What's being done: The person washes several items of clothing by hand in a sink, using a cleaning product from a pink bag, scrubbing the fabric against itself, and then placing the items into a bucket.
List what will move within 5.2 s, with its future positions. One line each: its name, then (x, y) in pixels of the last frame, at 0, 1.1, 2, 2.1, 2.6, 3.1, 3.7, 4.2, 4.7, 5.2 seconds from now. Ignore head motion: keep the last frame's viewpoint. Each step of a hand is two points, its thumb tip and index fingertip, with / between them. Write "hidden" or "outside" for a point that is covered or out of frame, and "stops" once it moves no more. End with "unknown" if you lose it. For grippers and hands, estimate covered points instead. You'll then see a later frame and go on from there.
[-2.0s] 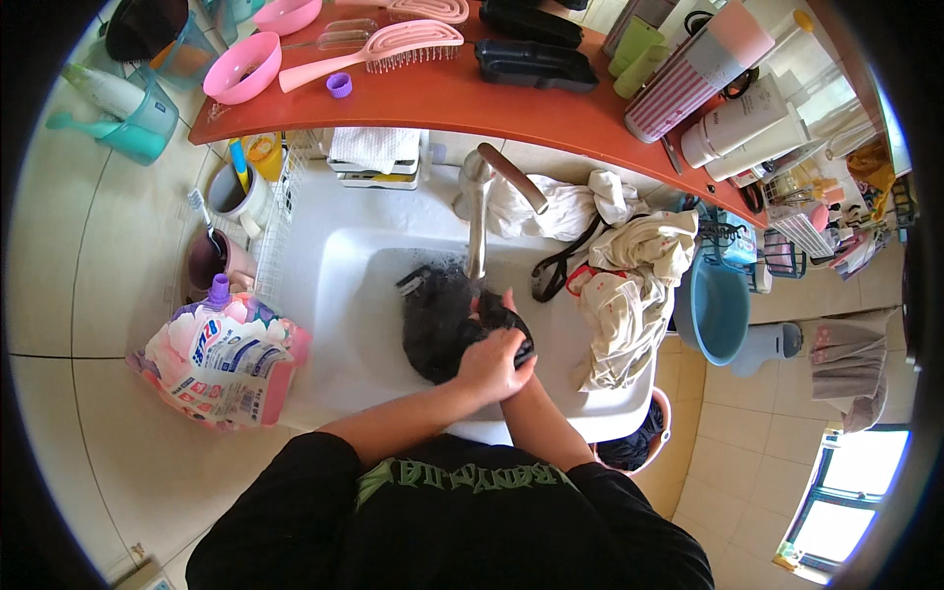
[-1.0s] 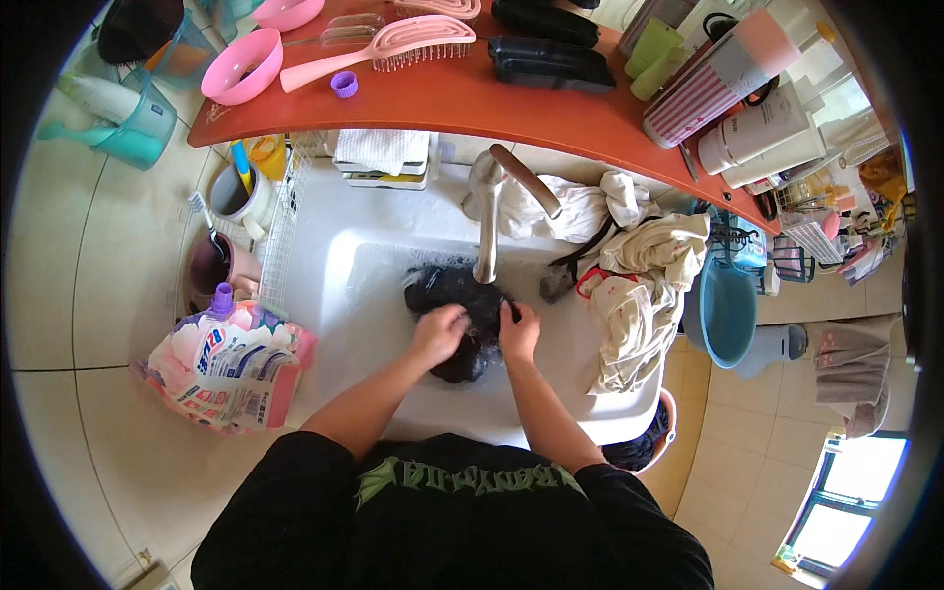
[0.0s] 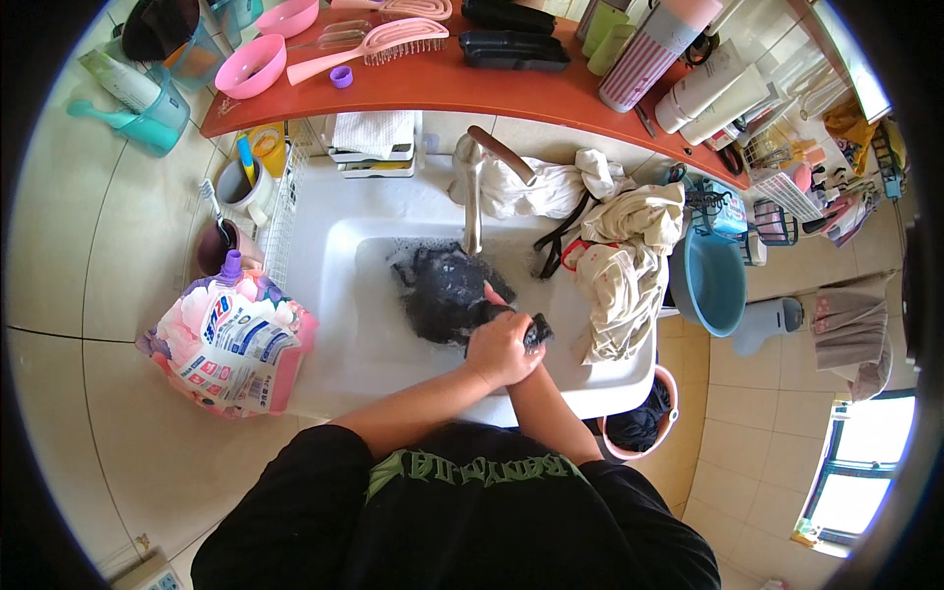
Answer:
black garment: (457, 296) (455, 296) (469, 296) (464, 294) (468, 286) (461, 288) (465, 304) (476, 310) (471, 296) (492, 311)
left hand: (539, 346)/(527, 328) (529, 362)/(518, 343) (426, 335)/(422, 302) (438, 324)/(432, 295) (515, 328)/(503, 333) (437, 304)/(405, 284) (487, 369)/(492, 360) (486, 307)/(472, 306) (431, 318)/(425, 297) (513, 374)/(497, 358)
right hand: (518, 295)/(484, 290) (504, 276)/(469, 286) (475, 309)/(468, 324) (475, 300)/(462, 323) (494, 280)/(454, 291) (493, 287)/(464, 293) (504, 276)/(463, 277) (491, 294)/(476, 291) (522, 306)/(526, 309) (525, 271)/(486, 273)

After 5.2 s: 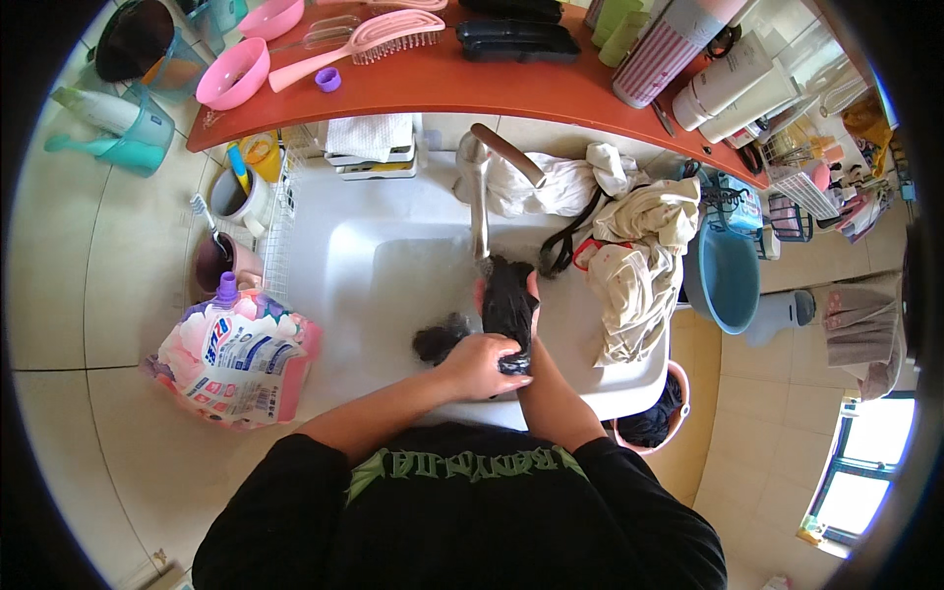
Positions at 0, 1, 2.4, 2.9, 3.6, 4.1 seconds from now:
black garment: (501, 313) (486, 305) (488, 318) (497, 306) (465, 318) (467, 317)
left hand: (524, 379)/(507, 363) (456, 315)/(454, 303) (477, 299)/(454, 272) (542, 349)/(527, 341) (437, 315)/(423, 306) (447, 318)/(453, 303)
right hand: (535, 269)/(496, 272) (511, 297)/(536, 297) (515, 294)/(503, 294) (519, 279)/(490, 280) (500, 290)/(505, 287) (472, 312)/(481, 293)

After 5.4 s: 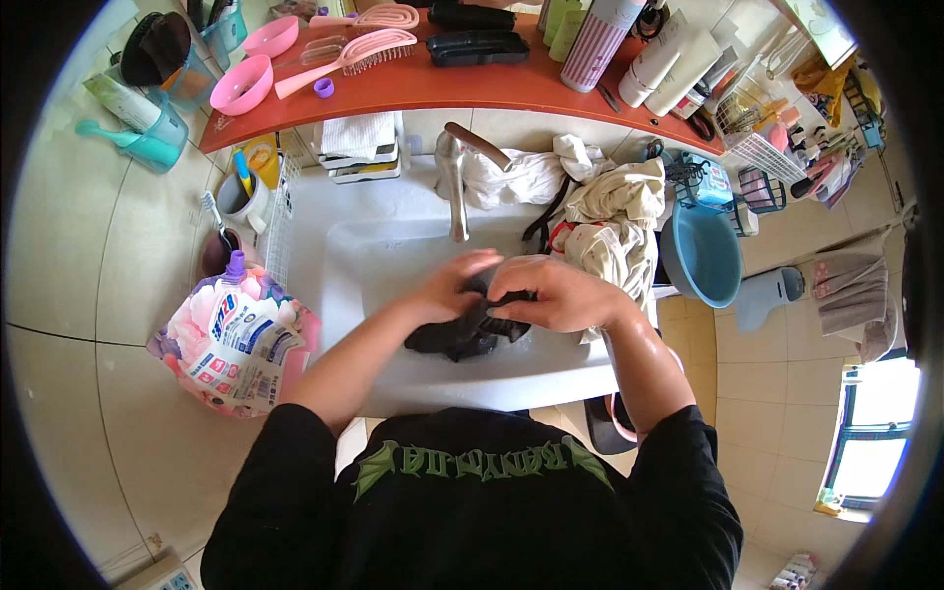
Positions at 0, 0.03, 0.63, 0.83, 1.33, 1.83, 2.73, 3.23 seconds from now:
black garment: (468, 324) (469, 329) (452, 287) (452, 290) (447, 287) (460, 291) (443, 302) (445, 305)
left hand: (476, 304)/(487, 290) (491, 312)/(503, 301) (390, 262)/(381, 259) (390, 268)/(374, 258) (387, 269)/(379, 263) (458, 300)/(454, 282) (402, 270)/(390, 272) (397, 295)/(388, 286)
right hand: (505, 312)/(497, 299) (502, 315)/(493, 302) (531, 270)/(533, 260) (526, 270)/(533, 271) (508, 273)/(510, 253) (500, 256)/(482, 257) (470, 279)/(482, 256) (494, 309)/(500, 268)

